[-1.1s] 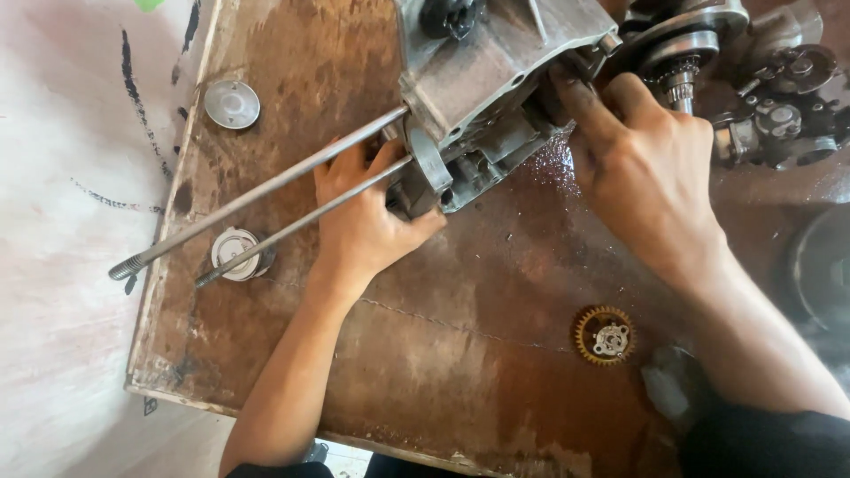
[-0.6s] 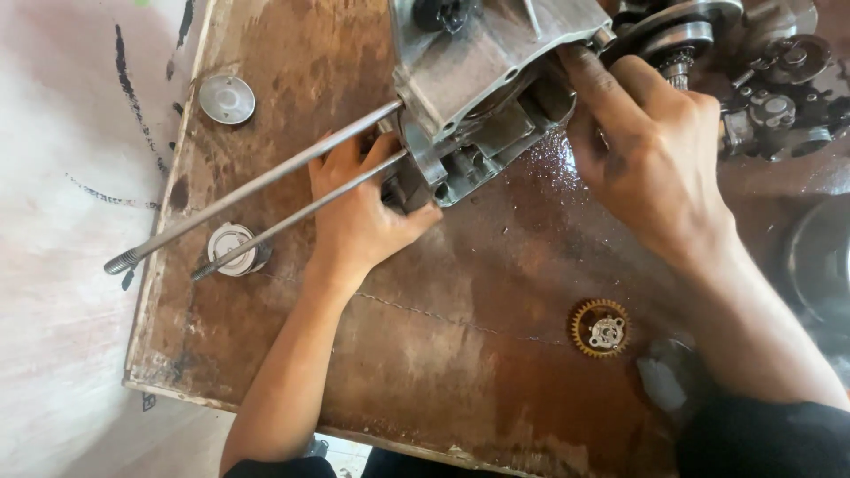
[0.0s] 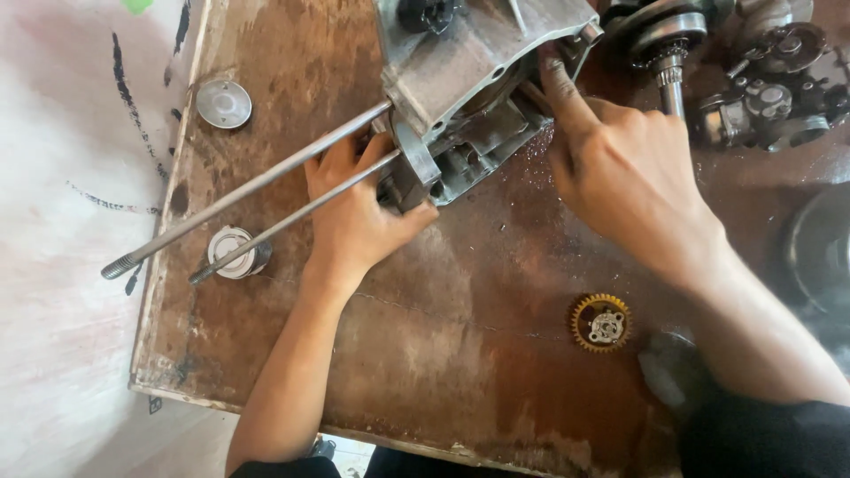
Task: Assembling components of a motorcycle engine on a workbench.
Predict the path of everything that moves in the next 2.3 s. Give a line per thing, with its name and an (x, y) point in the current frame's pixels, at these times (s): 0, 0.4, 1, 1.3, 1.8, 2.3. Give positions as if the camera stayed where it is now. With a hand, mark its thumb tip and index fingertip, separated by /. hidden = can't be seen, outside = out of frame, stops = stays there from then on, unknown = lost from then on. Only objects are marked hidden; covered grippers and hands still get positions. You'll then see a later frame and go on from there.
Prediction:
right hand: (553, 140)/(546, 49) (550, 149)/(556, 51) (567, 95)/(575, 76) (556, 92)/(546, 66) (550, 101)/(543, 70) (516, 159)/(525, 144)

